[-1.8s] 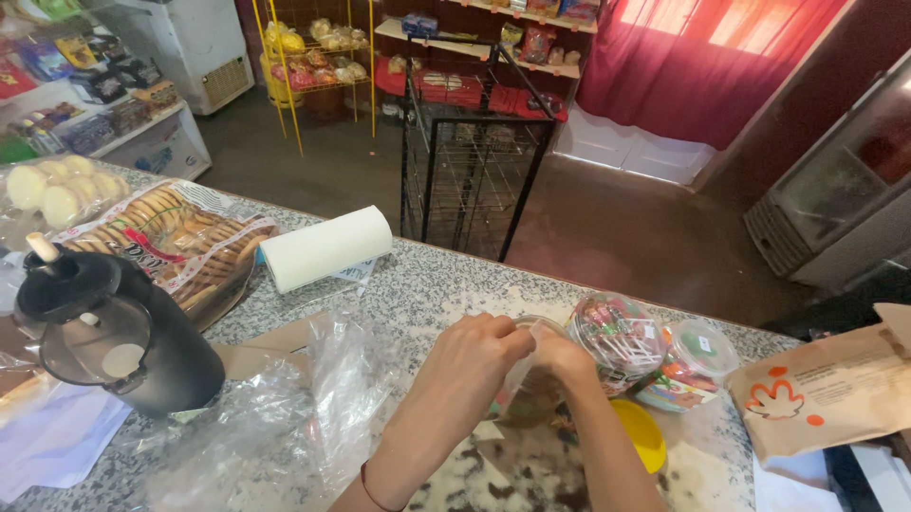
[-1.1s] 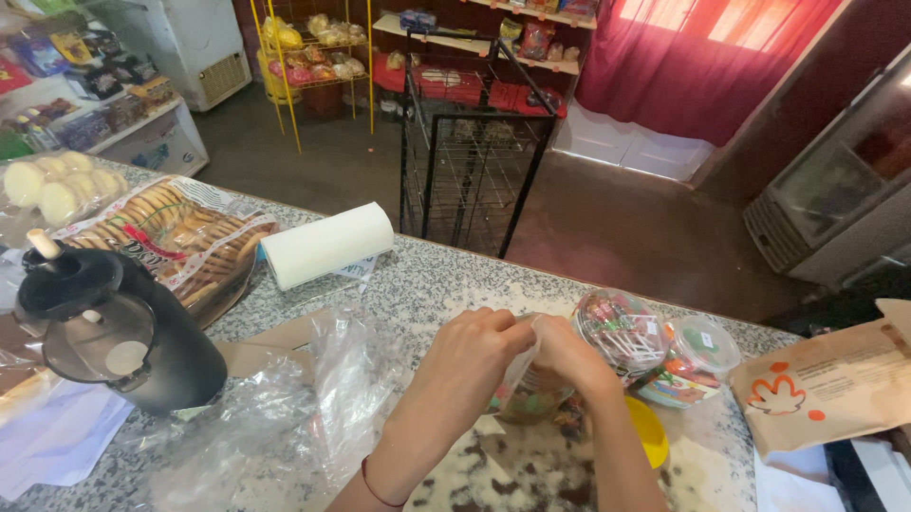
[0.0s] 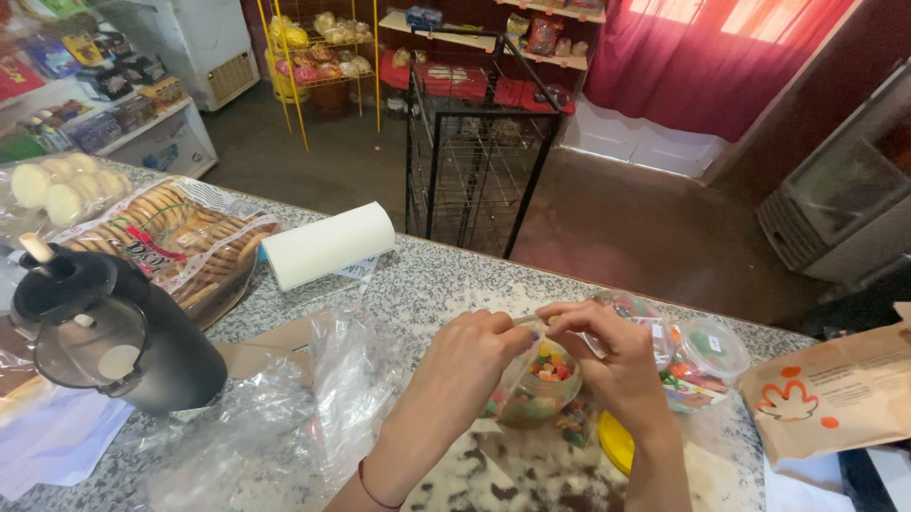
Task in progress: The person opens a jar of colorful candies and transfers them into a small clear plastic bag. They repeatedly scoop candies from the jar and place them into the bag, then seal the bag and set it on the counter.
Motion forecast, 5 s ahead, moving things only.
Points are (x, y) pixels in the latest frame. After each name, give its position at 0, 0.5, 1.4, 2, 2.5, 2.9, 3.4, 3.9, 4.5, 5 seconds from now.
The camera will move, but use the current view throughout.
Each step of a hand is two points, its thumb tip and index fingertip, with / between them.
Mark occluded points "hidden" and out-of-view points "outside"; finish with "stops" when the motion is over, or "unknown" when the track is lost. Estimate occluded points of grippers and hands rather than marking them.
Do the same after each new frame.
small clear plastic candy bag: (510, 378) (509, 380) (508, 377) (513, 374) (566, 428) (574, 426) (572, 405) (566, 412) stops
small clear plastic candy bag: hidden hidden hidden hidden hidden hidden hidden hidden (471, 390) (491, 360)
left hand: (490, 370)/(515, 357) (494, 376)/(521, 350) (500, 369)/(514, 358) (487, 370)/(515, 351) (508, 376)/(550, 345) (505, 378)/(515, 385) (504, 369)/(517, 322) (465, 413)/(452, 402) (442, 398)/(438, 407) (463, 345)/(476, 327)
right hand: (555, 333)/(550, 339) (545, 332)/(540, 340) (538, 329)/(536, 325) (553, 346)/(544, 320) (605, 400)/(597, 407) (607, 390)/(607, 404) (603, 362)/(602, 343) (564, 323)/(573, 318) (562, 325)/(552, 318) (510, 379)/(503, 368)

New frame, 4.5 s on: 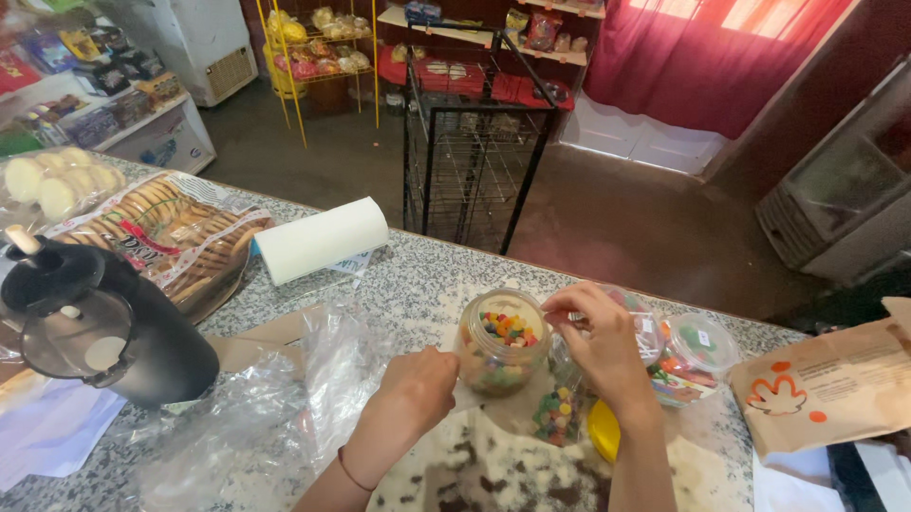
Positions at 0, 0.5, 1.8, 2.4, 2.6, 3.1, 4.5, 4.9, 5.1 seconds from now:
small clear plastic candy bag: (463, 384) (481, 354) (508, 337) (513, 344) (507, 348) (503, 352) (506, 343) (500, 351) (502, 342)
left hand: (435, 392)/(429, 401) (453, 339)/(465, 320) (531, 342)/(514, 311) (532, 334)/(504, 335) (534, 340)/(502, 337) (534, 330)/(514, 327) (523, 335)/(509, 343) (517, 338)/(519, 337) (509, 340)/(482, 346)
right hand: (552, 319)/(543, 313) (500, 373)/(493, 362) (521, 335)/(519, 315) (571, 307)/(583, 312) (570, 309)/(572, 315) (547, 317)/(541, 306) (495, 338)/(500, 340) (489, 321)/(485, 331) (529, 300)/(519, 291)

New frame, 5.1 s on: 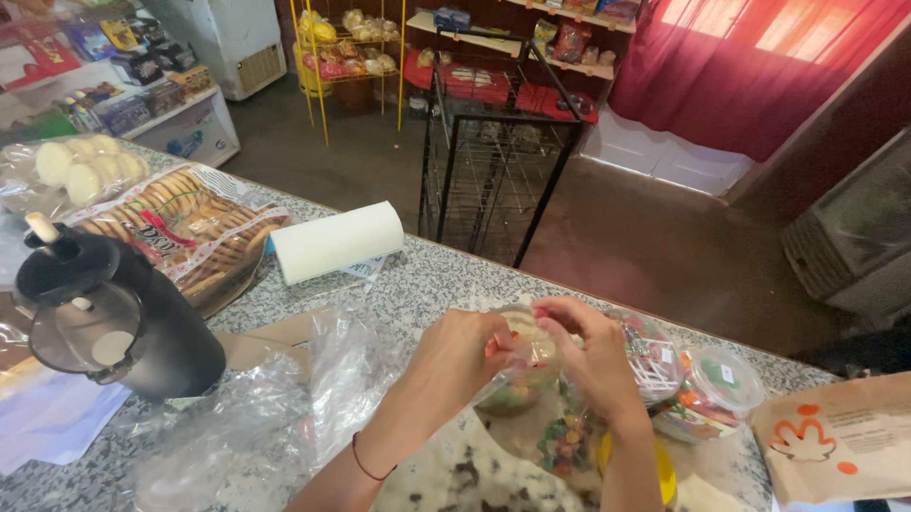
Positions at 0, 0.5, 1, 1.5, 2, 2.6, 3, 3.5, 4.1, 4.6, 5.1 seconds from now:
small clear plastic candy bag: (512, 364) (498, 380) (497, 379) (493, 386) (496, 387) (490, 386) (504, 373) (510, 363) (503, 369) stops
left hand: (520, 362)/(491, 367) (522, 359)/(504, 369) (521, 355)/(484, 374) (514, 358)/(508, 368) (523, 359)/(483, 366) (516, 356)/(500, 367) (528, 344)/(523, 315) (511, 357)/(510, 352) (505, 354)/(513, 356) (505, 354)/(507, 351) (501, 351)/(506, 349)
right hand: (543, 321)/(533, 312) (563, 330)/(550, 324) (559, 337)/(548, 328) (534, 357)/(524, 344) (555, 333)/(547, 307) (520, 353)/(515, 351) (531, 330)/(529, 331) (560, 311)/(554, 302) (505, 359)/(509, 347) (499, 359)/(497, 342) (499, 354)/(504, 346)

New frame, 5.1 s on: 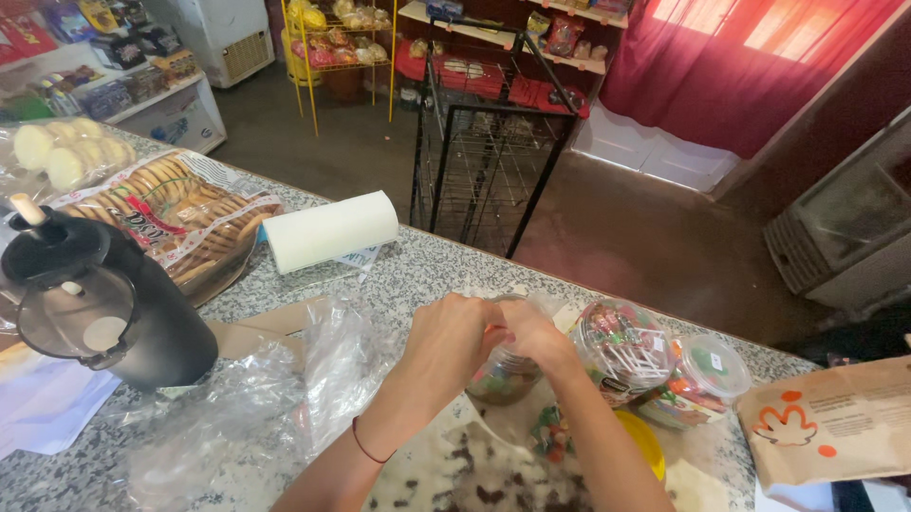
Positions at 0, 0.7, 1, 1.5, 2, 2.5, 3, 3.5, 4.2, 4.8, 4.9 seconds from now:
left hand: (497, 339)/(502, 337) (502, 346)/(496, 338) (513, 346)/(500, 345) (510, 339)/(494, 344) (509, 340)/(481, 356) (515, 339)/(507, 338) (504, 348)/(506, 343) (505, 346)/(504, 338) (497, 341)/(500, 342) (507, 339)/(491, 355) (508, 343)/(498, 353)
right hand: (493, 344)/(498, 337) (529, 326)/(532, 313) (579, 313)/(588, 316) (574, 304)/(577, 304) (550, 308)/(552, 304) (537, 320)/(550, 295) (498, 335)/(498, 326) (502, 346)/(501, 326) (499, 325)/(513, 326) (568, 311)/(572, 303) (570, 310)/(575, 305)

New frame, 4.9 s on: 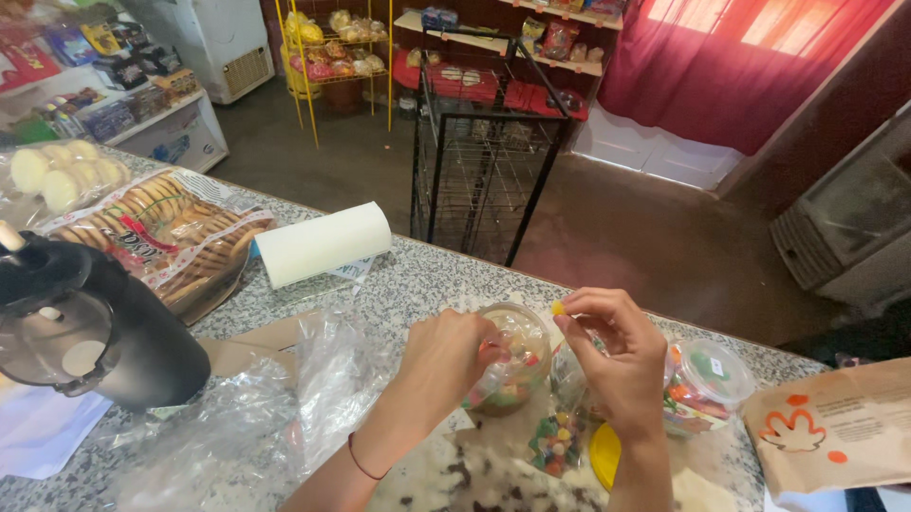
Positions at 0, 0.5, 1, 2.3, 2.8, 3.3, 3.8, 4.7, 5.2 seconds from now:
left hand: (502, 353)/(492, 363) (499, 340)/(471, 363) (511, 354)/(491, 353) (504, 351)/(504, 359) (511, 356)/(501, 353) (507, 349)/(501, 355) (500, 351)/(500, 347) (507, 348)/(511, 345) (508, 355)/(509, 343)
right hand: (560, 319)/(564, 314) (543, 332)/(536, 337) (550, 331)/(546, 336) (533, 322)/(532, 319) (544, 324)/(547, 314) (543, 324)/(545, 316) (574, 299)/(567, 287) (497, 344)/(501, 342) (490, 339)/(510, 344)

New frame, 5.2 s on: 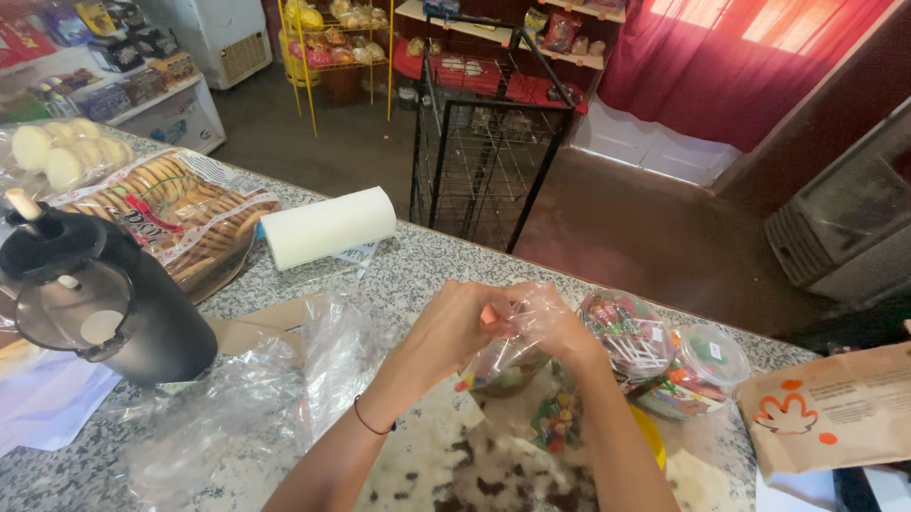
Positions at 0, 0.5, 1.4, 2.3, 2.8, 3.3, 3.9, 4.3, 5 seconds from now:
left hand: (513, 336)/(513, 325) (513, 346)/(515, 334) (511, 339)/(518, 349) (513, 336)/(506, 349) (513, 332)/(510, 338) (506, 339)/(493, 347) (505, 349)/(505, 339) (507, 355)/(501, 338) (504, 347)/(504, 338)
right hand: (493, 323)/(513, 327) (593, 298)/(598, 288) (557, 311)/(557, 304) (555, 304)/(571, 290) (538, 325)/(549, 309) (529, 317)/(537, 317) (498, 337)/(490, 339) (491, 338)/(495, 339) (498, 344)/(503, 337)

